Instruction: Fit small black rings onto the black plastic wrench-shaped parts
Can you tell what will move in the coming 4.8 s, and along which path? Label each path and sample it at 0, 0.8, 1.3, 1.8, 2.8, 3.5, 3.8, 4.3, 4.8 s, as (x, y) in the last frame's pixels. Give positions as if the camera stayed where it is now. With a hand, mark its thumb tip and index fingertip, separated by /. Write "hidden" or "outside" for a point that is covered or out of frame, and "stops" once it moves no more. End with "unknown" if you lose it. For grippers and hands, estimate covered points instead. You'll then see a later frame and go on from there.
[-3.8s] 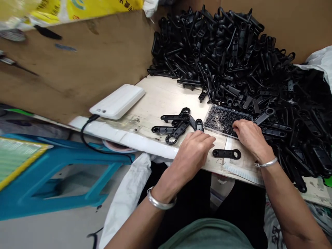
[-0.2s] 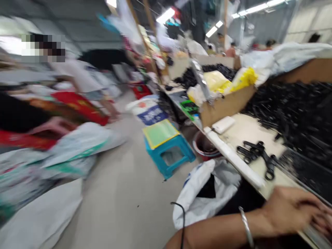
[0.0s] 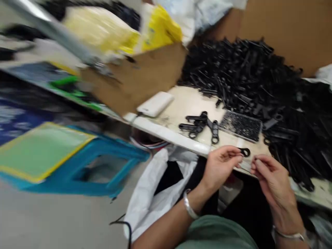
small black ring: hidden (252, 166) (247, 167) (246, 171) (250, 164) (246, 152) (246, 153) (255, 153) (252, 155)
left hand: (246, 158)/(244, 153) (250, 167)/(248, 161) (248, 170)/(246, 162) (246, 173)/(245, 167) (239, 165)/(245, 162) (237, 153)/(239, 157) (236, 154)/(239, 157) (237, 155)/(239, 160) (237, 156)/(240, 160)
right hand: (256, 163)/(258, 160) (253, 167)/(256, 165) (248, 169)/(248, 165) (249, 174)/(246, 172) (252, 164)/(251, 164) (248, 152)/(247, 152) (249, 153)/(247, 155) (255, 153)/(254, 155) (253, 157)/(251, 158)

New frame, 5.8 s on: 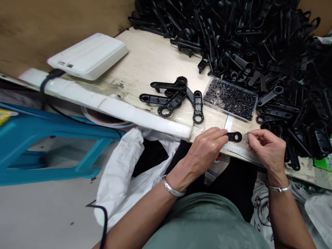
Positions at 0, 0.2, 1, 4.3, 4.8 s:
small black ring: (247, 135) (242, 140) hidden hidden hidden
right hand: (247, 136)/(245, 137) (245, 141)/(243, 143) (236, 141)/(235, 146) unknown

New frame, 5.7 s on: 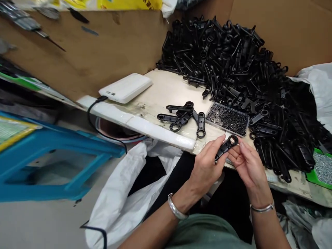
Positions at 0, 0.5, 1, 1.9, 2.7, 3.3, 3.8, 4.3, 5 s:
black plastic wrench-shaped part: (226, 147) (225, 150) (235, 154) hidden hidden hidden hidden hidden hidden
black plastic wrench-shaped part: (201, 124) (201, 124) (201, 124) (201, 124) (201, 123) (220, 147) (222, 149) (220, 145) (219, 155)
left hand: (225, 151)/(228, 136) (226, 152)/(229, 139) (233, 162)/(237, 149) (203, 137)/(203, 135) (201, 135)/(200, 131) (210, 151)/(221, 136) (213, 151)/(222, 139) (213, 150)/(219, 139) (219, 149)/(223, 149)
right hand: (239, 142)/(234, 136) (230, 149)/(232, 139) (241, 152)/(240, 140) (263, 125)/(262, 120) (259, 136)/(260, 127) (241, 129)/(240, 129) (241, 127)/(240, 129) (244, 131)/(244, 132) (241, 148)/(237, 148)

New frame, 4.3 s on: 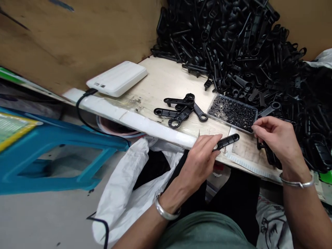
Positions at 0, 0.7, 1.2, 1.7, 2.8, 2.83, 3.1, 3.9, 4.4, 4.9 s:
black plastic wrench-shaped part: (225, 142) (223, 153) (231, 150) (232, 155) (233, 157) (233, 157) (232, 155) (230, 154) (232, 148) (232, 154)
left hand: (216, 149)/(224, 137) (224, 147)/(228, 147) (226, 154)/(227, 139) (227, 160)/(231, 146) (235, 166)/(234, 151) (234, 166)/(234, 151) (233, 163)/(234, 149) (228, 161)/(232, 148) (229, 156)/(233, 147) (228, 160)/(235, 151)
right hand: (253, 127)/(252, 128) (248, 146)/(243, 145) (246, 157)/(245, 144) (239, 155)/(238, 144) (239, 157)/(238, 147) (239, 157)/(238, 148) (237, 153)/(237, 145) (245, 152)/(240, 143) (250, 152)/(248, 143) (240, 154)/(238, 143)

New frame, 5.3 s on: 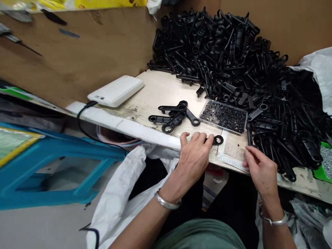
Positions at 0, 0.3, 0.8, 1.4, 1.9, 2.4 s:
left hand: (206, 145)/(213, 139) (197, 150)/(202, 146) (170, 127)/(170, 120) (192, 124)/(193, 121) (214, 113)/(218, 116) (211, 111)/(215, 113)

